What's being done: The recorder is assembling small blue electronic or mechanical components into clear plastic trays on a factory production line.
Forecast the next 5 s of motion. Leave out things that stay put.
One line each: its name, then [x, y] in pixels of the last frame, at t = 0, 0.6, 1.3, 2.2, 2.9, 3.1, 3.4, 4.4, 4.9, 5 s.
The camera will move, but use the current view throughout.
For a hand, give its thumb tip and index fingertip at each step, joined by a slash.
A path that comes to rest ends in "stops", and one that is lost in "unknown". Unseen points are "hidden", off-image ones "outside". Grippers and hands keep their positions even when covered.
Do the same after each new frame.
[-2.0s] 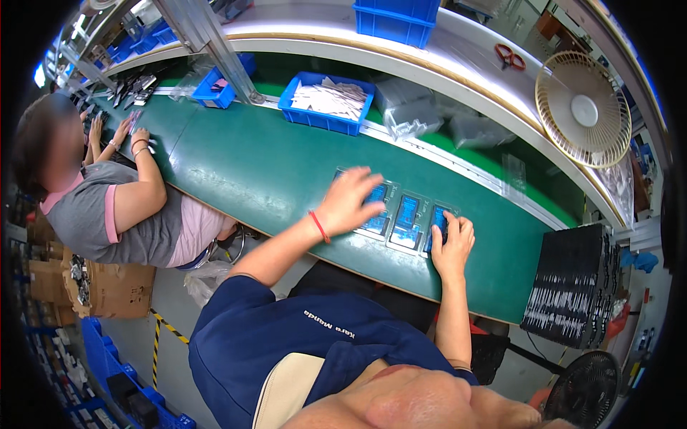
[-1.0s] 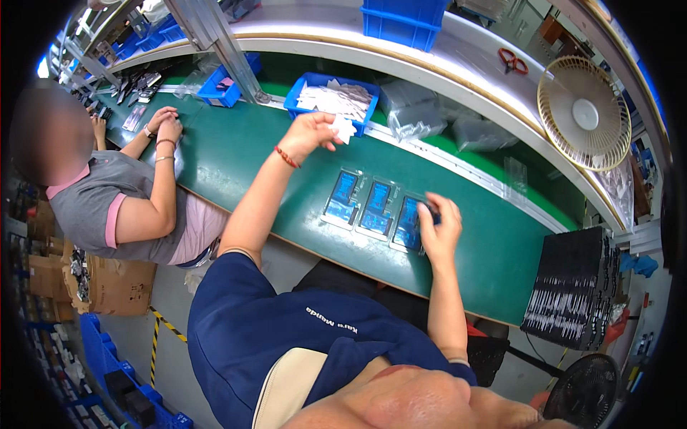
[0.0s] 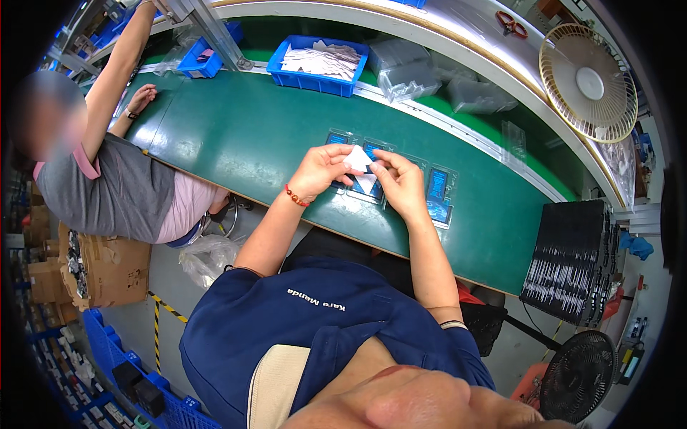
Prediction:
clear tray with blue battery: [337, 157] [337, 157] [337, 157] [337, 157] [250, 131] [208, 124] [186, 125] stops
clear tray with blue battery: [369, 175] [369, 175] [369, 175] [369, 175] [277, 134] [228, 125] [203, 125] stops
clear tray with blue battery: [403, 185] [403, 185] [403, 185] [403, 185] [306, 146] [253, 131] [224, 123] stops
clear tray with blue battery: [439, 196] [439, 196] [439, 196] [439, 196] [339, 153] [278, 140] [248, 138] stops
white triangular pick: [355, 160] [336, 157] [333, 158] [333, 158] [247, 131] [205, 124] [182, 126] stops
white triangular pick: [362, 158] [399, 189] [400, 188] [400, 188] [307, 149] [254, 133] [247, 132] [226, 128] stops
white triangular pick: hidden hidden hidden [442, 198] [331, 160] [275, 145] [246, 144] stops
black plastic tray: [610, 264] [610, 264] [610, 264] [610, 264] [610, 264] [610, 264] [610, 264] [595, 339] [477, 336] [477, 335]
left hand: [350, 164]/[358, 149] [323, 161]/[330, 154] [318, 45]/[319, 40] [429, 210]/[435, 206] [311, 151]/[293, 120] [256, 132]/[242, 109] [232, 114]/[219, 98] [414, 198]/[435, 182] unknown
right hand: [374, 167]/[376, 157] [400, 203]/[407, 191] [404, 199]/[409, 197] [471, 197]/[468, 201] [306, 193]/[322, 149] [269, 182]/[273, 136] [442, 183]/[461, 156] [562, 340]/[571, 345] [473, 304]/[471, 311] [472, 301]/[471, 308]

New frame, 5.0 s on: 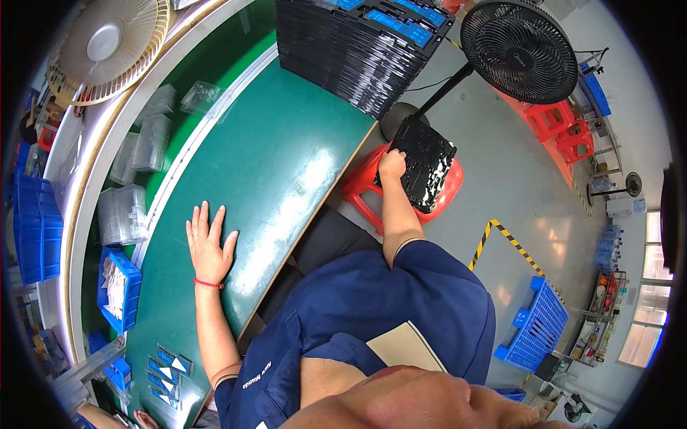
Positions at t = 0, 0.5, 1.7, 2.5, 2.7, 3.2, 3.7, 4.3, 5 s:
black plastic tray: [421, 162] [421, 161] [408, 168] stops
clear plastic tray: hidden hidden [169, 202] [166, 239] [175, 247] [187, 248] stops
clear plastic tray: hidden hidden [200, 178] [210, 190] [239, 191] [258, 183] [258, 183] [247, 194] [206, 219]
clear plastic tray: hidden hidden [181, 127] [181, 127] [181, 127] [187, 125] [195, 201] [194, 250] [189, 256]
clear plastic tray: hidden hidden hidden hidden hidden [196, 119] [208, 193] [281, 160] [244, 166]
right hand: [385, 152]/[393, 155] [387, 156]/[392, 158] [215, 180]/[205, 149] [221, 196]/[224, 174] [216, 183]/[225, 151] [196, 144]/[203, 115] [219, 218]/[210, 185] [279, 208]/[264, 158] outside

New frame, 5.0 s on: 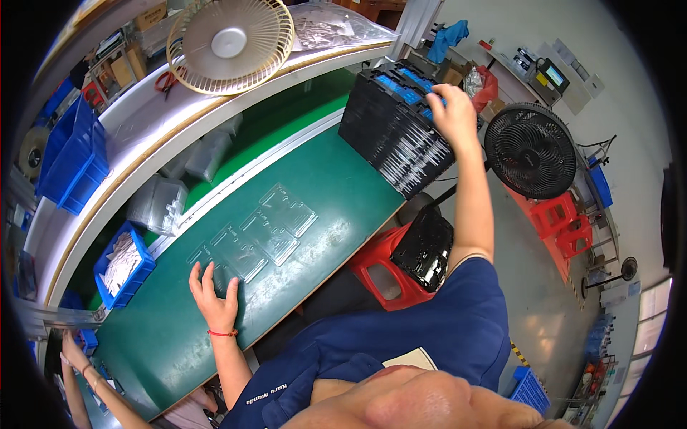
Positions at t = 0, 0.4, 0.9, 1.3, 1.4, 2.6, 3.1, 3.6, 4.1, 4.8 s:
blue L-shaped battery: hidden hidden hidden hidden hidden hidden hidden hidden [219, 293] [180, 300]
left hand: [234, 282]/[212, 265] [217, 280]/[209, 273] [212, 279]/[210, 277] [210, 279]/[208, 277] [210, 279]/[208, 278] [206, 279]/[205, 278] [207, 279]/[205, 278] [303, 278]/[279, 242] [254, 292]/[242, 272] [239, 296]/[229, 279]
right hand: [426, 99]/[430, 95] [422, 90]/[442, 95] [407, 117]/[428, 111] [406, 125]/[428, 111] [403, 122]/[427, 108] [367, 85]/[383, 76] [366, 73]/[389, 65] [232, 258]/[253, 239] [241, 266]/[247, 258] [224, 280]/[207, 261]

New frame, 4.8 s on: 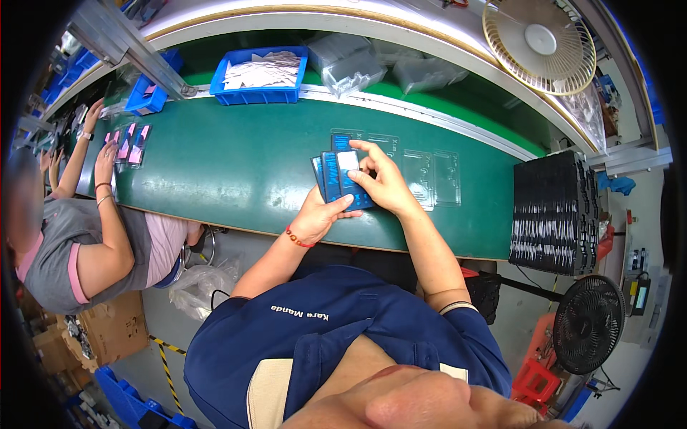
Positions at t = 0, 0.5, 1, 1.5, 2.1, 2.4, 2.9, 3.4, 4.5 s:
blue L-shaped battery: [352, 179] [377, 167] [338, 174] stops
blue L-shaped battery: [333, 178] [340, 174] [421, 175] [373, 183] stops
blue L-shaped battery: [321, 179] [330, 176] [369, 182] [438, 179] [430, 180] [407, 185] stops
white triangular pick: hidden hidden hidden hidden hidden hidden hidden [253, 64] [226, 54]
left hand: [350, 196]/[352, 176] [347, 186]/[351, 168] [372, 194]/[368, 174] [402, 199]/[396, 157] [373, 188]/[373, 157] [339, 167]/[337, 141] [280, 61]/[282, 61] [247, 63]/[243, 58] [233, 56]/[229, 51]
right hand: [351, 173]/[352, 145] [378, 160]/[390, 138] [414, 168]/[425, 149] [414, 176]/[420, 169] [420, 183]/[432, 166] [407, 187]/[418, 169] [405, 189]/[417, 171] [407, 182]/[416, 168] [404, 181]/[411, 169]

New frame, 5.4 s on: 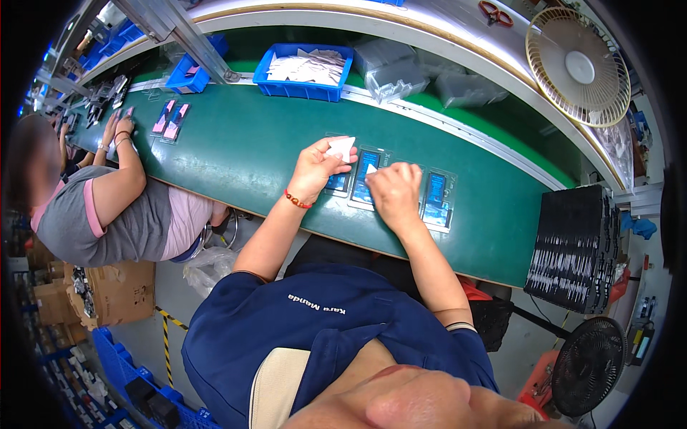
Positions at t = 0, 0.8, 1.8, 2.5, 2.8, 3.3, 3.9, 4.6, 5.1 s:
clear plastic tray: [367, 178] [367, 178] [367, 178] [367, 178] [367, 178] [367, 178] [367, 178] [239, 142] [208, 136]
clear plastic tray: [401, 191] [401, 191] [401, 191] [401, 191] [401, 191] [401, 191] [401, 191] [261, 145] [230, 139]
clear plastic tray: [338, 174] [338, 174] [338, 174] [338, 174] [338, 174] [338, 174] [338, 174] [217, 138] [187, 134]
clear plastic tray: [438, 199] [438, 199] [438, 199] [438, 199] [438, 199] [438, 199] [438, 199] [289, 154] [260, 146]
blue L-shaped battery: [337, 177] [337, 177] [337, 177] [337, 177] [337, 177] [337, 177] [337, 177] [217, 136] [202, 134]
blue L-shaped battery: [366, 177] [366, 177] [366, 177] [366, 177] [366, 177] [366, 177] [366, 177] [238, 139] [208, 134]
blue L-shaped battery: [401, 190] [401, 190] [401, 190] [401, 190] [401, 190] [401, 190] [328, 163] [261, 142] [230, 137]
blue L-shaped battery: [436, 198] [436, 198] [436, 198] [436, 198] [436, 198] [436, 198] [436, 198] [290, 148] [259, 143]
white triangular pick: [341, 148] [337, 175] stops
white triangular pick: [371, 171] [368, 179] [368, 179] [368, 179] [368, 179] [368, 179] [368, 179] [243, 144] [207, 140]
white triangular pick: [345, 146] [399, 200] [401, 194] [401, 194] [401, 194] [401, 194] [334, 169] [264, 147] [228, 140]
white triangular pick: hidden hidden hidden hidden hidden [298, 57] [255, 145] stops
left hand: [343, 155]/[347, 138] [342, 173]/[341, 148] [321, 83]/[309, 77] [325, 86]/[317, 72] [313, 87]/[311, 73] [305, 61]/[304, 58] [429, 192]/[432, 174] [254, 152]/[242, 127] [273, 133]/[270, 110]
right hand: [371, 180]/[374, 175] [400, 214]/[411, 195] [408, 204]/[413, 200] [412, 204]/[415, 201] [411, 204]/[414, 201] [412, 205]/[415, 202] [455, 202]/[465, 192] [271, 189]/[272, 149] [547, 213]/[567, 200]

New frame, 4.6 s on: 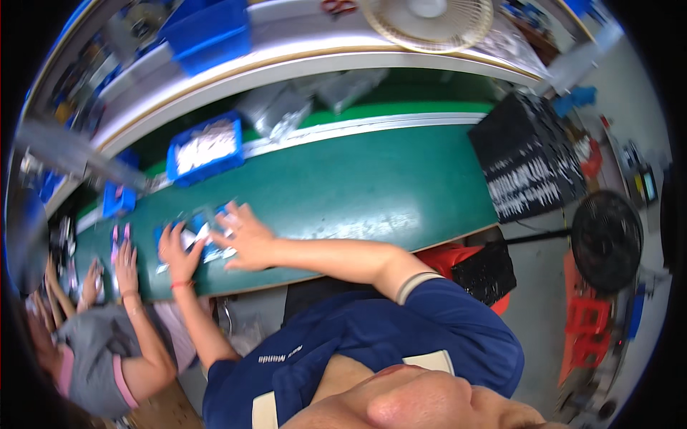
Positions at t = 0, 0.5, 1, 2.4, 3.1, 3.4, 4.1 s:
black plastic tray: [558, 142] [558, 142] [553, 139] [487, 277] hidden hidden [486, 270]
clear plastic tray: [182, 238] [155, 246] stops
clear plastic tray: [201, 233] [173, 240] stops
clear plastic tray: [163, 243] [138, 252] stops
clear plastic tray: [227, 228] [199, 235] stops
blue L-shaped battery: [162, 242] [150, 246] [139, 248] stops
blue L-shaped battery: [180, 236] [153, 244] stops
blue L-shaped battery: [200, 230] [172, 238] stops
blue L-shaped battery: [224, 223] [197, 232] stops
white triangular pick: [187, 238] [155, 249] stops
white triangular pick: [204, 233] [171, 242] stops
stack of clear plastic trays: hidden hidden hidden [344, 90] [344, 90] [342, 90] [363, 113]
left hand: [200, 241]/[180, 224] [206, 217]/[194, 198] [338, 214]/[342, 196] [332, 211]/[336, 193] [347, 215]/[349, 196] [347, 215]/[347, 198] [370, 178]/[369, 156]
right hand: [229, 266]/[212, 232] [475, 150]/[487, 126] [555, 167]/[559, 153] [465, 258]/[466, 261] [371, 120]/[366, 96] [328, 105]/[338, 97] [375, 135]/[381, 131]

